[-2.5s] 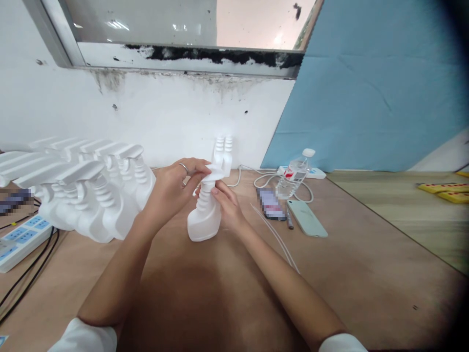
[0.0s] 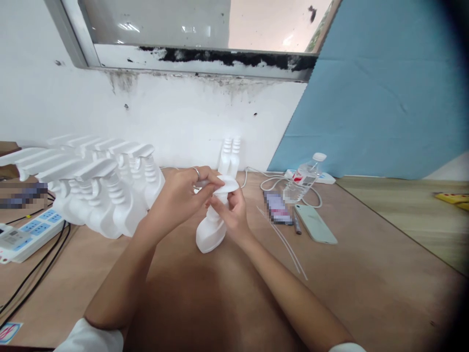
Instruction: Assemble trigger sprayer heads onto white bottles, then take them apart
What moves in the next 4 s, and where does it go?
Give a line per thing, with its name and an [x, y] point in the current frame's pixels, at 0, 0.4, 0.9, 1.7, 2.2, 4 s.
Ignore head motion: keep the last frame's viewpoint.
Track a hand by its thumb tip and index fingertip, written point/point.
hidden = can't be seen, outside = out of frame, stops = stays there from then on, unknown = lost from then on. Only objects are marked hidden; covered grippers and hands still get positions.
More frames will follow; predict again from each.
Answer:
white plastic bottle: [210, 231] [211, 230] [209, 229] [212, 236] [199, 236] [133, 215]
white trigger sprayer head: [225, 187] [224, 187] [226, 188] [218, 190] [198, 191] [106, 175]
left hand: [215, 184]/[221, 188] [215, 185]/[220, 190] [217, 186]/[224, 191] [186, 230]/[181, 224] outside outside
right hand: [214, 198]/[218, 186] [216, 199]/[217, 186] [211, 196]/[218, 185] [203, 206]/[218, 194] [185, 219]/[197, 194] [138, 244]/[148, 229]

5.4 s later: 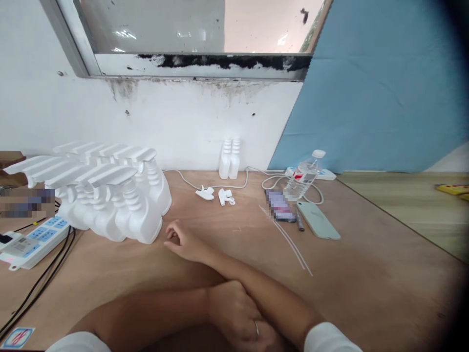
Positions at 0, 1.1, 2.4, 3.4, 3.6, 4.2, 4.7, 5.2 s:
white trigger sprayer head: [205, 194] [211, 211] [221, 222] stops
thin translucent dip tube: [291, 241] [291, 241] [291, 241] [291, 241] [291, 241] [291, 241] [291, 241] [265, 215]
small white ring gasket: [232, 203] [232, 212] [222, 216] stops
left hand: [263, 349]/[251, 332] [212, 219]/[211, 210] [225, 227]/[224, 222] [224, 224]/[222, 224] [224, 224]/[221, 225] [221, 222]/[218, 211] [223, 223]/[219, 214] [224, 224]/[223, 220]
right hand: [166, 244]/[166, 234] [232, 214]/[231, 215] [227, 223]/[223, 221] [225, 224]/[221, 224] [225, 224]/[219, 224] [222, 223]/[217, 217] [231, 214]/[224, 210] [273, 224]/[270, 221]

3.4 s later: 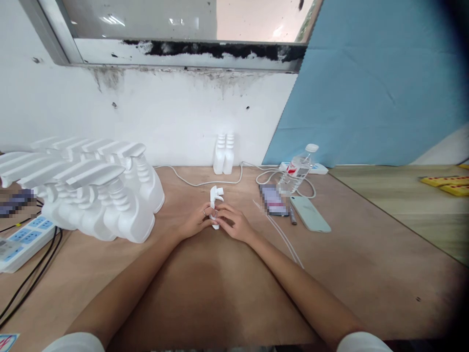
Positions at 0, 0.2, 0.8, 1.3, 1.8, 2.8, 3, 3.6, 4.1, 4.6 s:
thin translucent dip tube: [283, 235] [283, 235] [283, 235] [283, 235] [259, 211] [245, 196] [234, 192] [249, 200] [257, 223] [259, 229]
left hand: [218, 221]/[216, 220] [217, 221]/[215, 221] [215, 218]/[211, 208] [216, 220]/[213, 210] [218, 220]/[217, 216] stops
right hand: [219, 220]/[215, 220] [218, 220]/[213, 221] [215, 219]/[211, 213] [225, 210]/[218, 206] [267, 219]/[264, 216] [236, 206]/[231, 205] [228, 216]/[229, 222] [224, 211]/[222, 213] [222, 217]/[218, 220] [223, 218]/[220, 222]

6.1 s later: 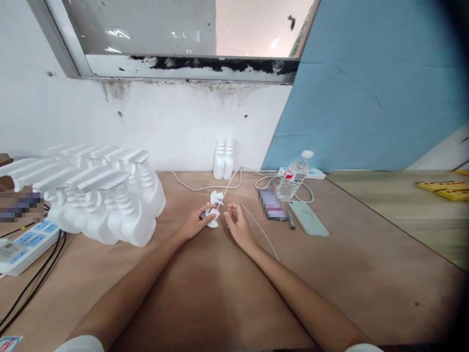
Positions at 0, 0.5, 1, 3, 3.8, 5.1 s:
white plastic bottle: [219, 159] [219, 159] [219, 158] [212, 207] [220, 218] [214, 220]
white trigger sprayer head: [213, 218] [217, 214] [227, 217] hidden [222, 175] [219, 180]
thin translucent dip tube: [229, 184] [252, 203] [249, 183] hidden hidden hidden
left hand: [215, 214]/[217, 209] [212, 185]/[214, 182] [223, 171]/[218, 166] [202, 218]/[206, 209] [212, 227]/[217, 213] [222, 175]/[228, 173]
right hand: [226, 213]/[225, 206] [228, 218]/[219, 209] [237, 219]/[229, 208] unknown

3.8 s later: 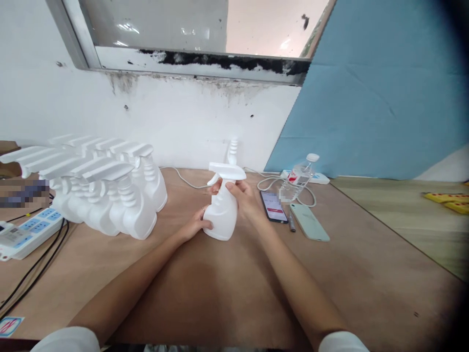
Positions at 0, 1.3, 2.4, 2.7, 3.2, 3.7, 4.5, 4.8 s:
white plastic bottle: [221, 216] [215, 217] [215, 219] [216, 219] [216, 219] [222, 226] [215, 212] [199, 205]
white trigger sprayer head: [226, 173] [222, 178] [223, 180] [222, 180] [222, 179] [230, 184] [220, 171] [199, 167]
left hand: [212, 225]/[217, 211] [226, 174]/[231, 172] [227, 176]/[232, 174] [226, 175]/[231, 173] [225, 177]/[229, 175] [224, 235]/[220, 214] [218, 221]/[209, 211] [204, 218]/[196, 211]
right hand: [226, 185]/[221, 183] [217, 191]/[221, 181] [216, 192]/[220, 185] [220, 192]/[219, 187] [225, 191]/[219, 188] [222, 208]/[217, 199] [214, 194]/[216, 183] [200, 196]/[202, 182]

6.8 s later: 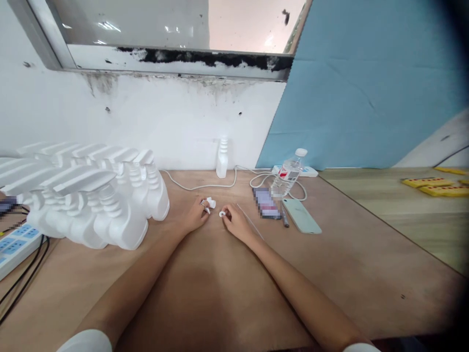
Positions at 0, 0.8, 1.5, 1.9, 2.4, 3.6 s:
white trigger sprayer head: [209, 204] [207, 218] stops
small white ring gasket: [222, 213] [214, 215] [213, 214] [212, 213] hidden [210, 216]
left hand: [209, 212]/[211, 209] [213, 221]/[214, 218] [212, 221]/[211, 219] [212, 221]/[211, 219] [213, 222]/[212, 222] [212, 223]/[211, 212]
right hand: [224, 214]/[222, 215] [218, 220]/[214, 217] [217, 220]/[212, 216] stops

